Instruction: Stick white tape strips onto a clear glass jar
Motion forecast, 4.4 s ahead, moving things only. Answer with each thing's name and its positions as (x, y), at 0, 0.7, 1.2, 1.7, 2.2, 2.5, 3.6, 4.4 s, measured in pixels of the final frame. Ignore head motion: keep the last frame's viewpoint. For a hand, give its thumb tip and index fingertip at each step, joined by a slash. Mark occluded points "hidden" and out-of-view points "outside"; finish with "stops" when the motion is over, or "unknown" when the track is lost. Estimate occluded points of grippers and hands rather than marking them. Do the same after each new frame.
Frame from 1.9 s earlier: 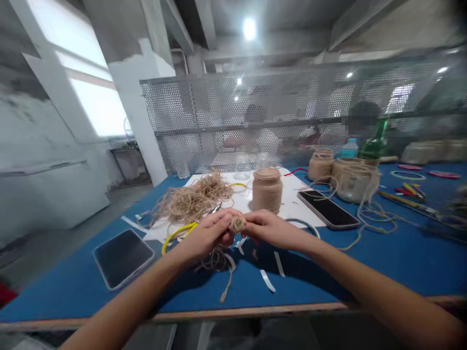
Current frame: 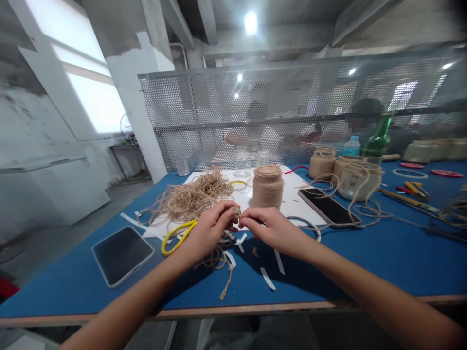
small coiled jute twine rosette: (236, 215) (238, 215) (239, 221) (239, 220) (233, 215) (231, 211) (238, 217) (241, 227)
left hand: (234, 211)/(239, 208) (238, 216)/(242, 209) (235, 217)/(246, 221) (238, 226)/(245, 217) (233, 222)/(233, 215) (233, 212)/(229, 208) (235, 221)/(242, 211) (241, 225)/(245, 223)
right hand: (244, 220)/(243, 232) (242, 225)/(247, 239) (244, 225)/(244, 236) (246, 216)/(243, 222) (248, 215)/(240, 215) (242, 225)/(233, 224) (244, 220)/(244, 229) (246, 222)/(246, 231)

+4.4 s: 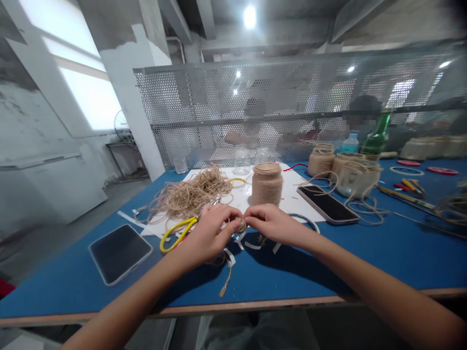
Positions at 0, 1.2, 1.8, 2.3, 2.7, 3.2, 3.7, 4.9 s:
small coiled jute twine rosette: (241, 225) (241, 226) (242, 226) (239, 219) (243, 208) (249, 191) (268, 156) (269, 162)
left hand: (241, 222)/(245, 220) (240, 220)/(249, 221) (243, 230)/(242, 219) (242, 222)/(243, 217) (238, 209)/(242, 214) (235, 198)/(247, 203) (241, 215)/(246, 222) (247, 224)/(253, 233)
right hand: (246, 219)/(246, 228) (241, 227)/(245, 236) (247, 218)/(245, 224) (246, 219)/(244, 219) (243, 226)/(236, 207) (256, 193)/(250, 185) (271, 153)/(267, 152) (271, 160)/(267, 159)

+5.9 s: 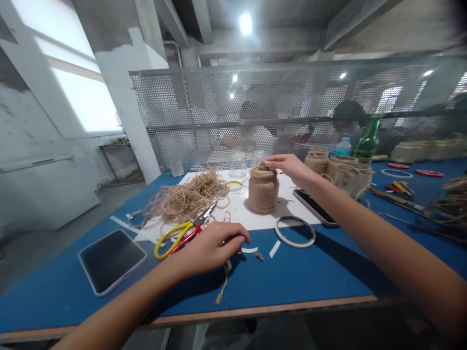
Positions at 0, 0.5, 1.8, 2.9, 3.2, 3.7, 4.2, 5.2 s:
small coiled jute twine rosette: (263, 166) (250, 189) (239, 215) (241, 219) (242, 219) (241, 220) (244, 219) (244, 222)
left hand: (243, 239)/(251, 246) (227, 202)/(235, 196) (240, 222)/(243, 210) (239, 227)/(244, 211) (240, 228)/(243, 214) (240, 227)/(241, 217) (243, 227)/(245, 219) (244, 230)/(245, 223)
right hand: (265, 164)/(263, 162) (258, 192)/(249, 183) (246, 217)/(246, 219) (244, 218)/(244, 226) (246, 219)/(246, 226) (246, 220)/(245, 224) (248, 220)/(251, 224) (250, 222)/(251, 225)

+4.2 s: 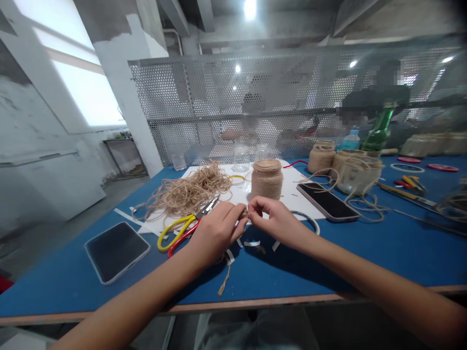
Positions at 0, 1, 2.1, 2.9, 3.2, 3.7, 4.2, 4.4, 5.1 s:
small coiled jute twine rosette: (246, 213) (246, 216) (245, 213) (248, 215) (249, 216) (250, 222) (249, 223) (248, 223) (248, 219)
left hand: (245, 221)/(247, 213) (246, 224)/(247, 216) (243, 222)/(246, 214) (242, 222)/(249, 219) (244, 224)/(250, 222) (244, 226)/(245, 219) stops
right hand: (251, 214)/(253, 218) (252, 216)/(254, 219) (253, 217)/(253, 218) (253, 217)/(253, 219) (255, 217)/(254, 220) (259, 223)/(261, 225) (256, 220)/(260, 225) (260, 223)/(256, 223) (255, 221)/(256, 223)

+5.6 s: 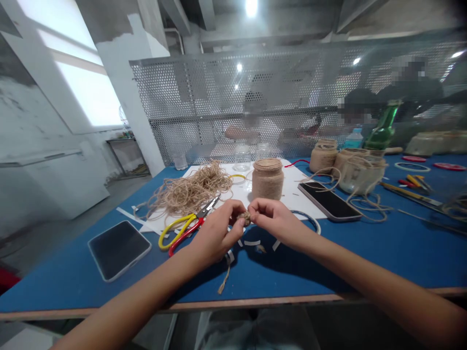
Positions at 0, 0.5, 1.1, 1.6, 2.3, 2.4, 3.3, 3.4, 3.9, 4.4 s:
small coiled jute twine rosette: (246, 218) (247, 222) (248, 226) (249, 231) (244, 226) (245, 224) (242, 210) (244, 212) (257, 207) (266, 197)
left hand: (242, 221)/(244, 215) (243, 220)/(243, 215) (243, 220)/(244, 221) (246, 221)/(245, 224) (243, 218)/(243, 220) (244, 216)/(242, 219) (239, 217)/(241, 202) (240, 220)/(243, 203) (249, 220)/(255, 199) (262, 199)/(275, 190)
right hand: (249, 216)/(253, 220) (255, 214)/(248, 215) (254, 219)/(251, 222) (254, 222)/(251, 226) (252, 220)/(250, 219) (253, 220)/(252, 219) (258, 224)/(255, 216) (255, 224)/(251, 207) (258, 216)/(254, 205) (269, 201)/(261, 198)

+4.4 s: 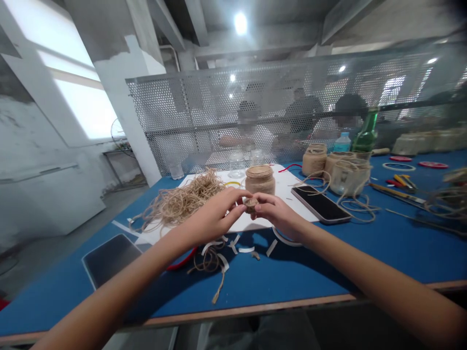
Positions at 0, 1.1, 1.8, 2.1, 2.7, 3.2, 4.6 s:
small coiled jute twine rosette: (250, 205) (263, 163) (263, 164) (262, 165) (261, 165) (262, 156) hidden
thin white tape roll: (291, 231) (291, 231) (291, 231) (291, 231) (291, 231) (293, 222) (271, 224)
left hand: (245, 208)/(258, 198) (262, 165)/(266, 161) (261, 159)/(267, 159) (259, 156)/(266, 157) (253, 163)/(264, 153) (262, 157)/(270, 149) (262, 221)/(267, 219)
right hand: (253, 209)/(247, 206) (265, 213)/(258, 210) (262, 215)/(256, 213) (260, 213)/(255, 214) (280, 234)/(281, 232) (303, 226)/(305, 232) (281, 235)/(273, 235)

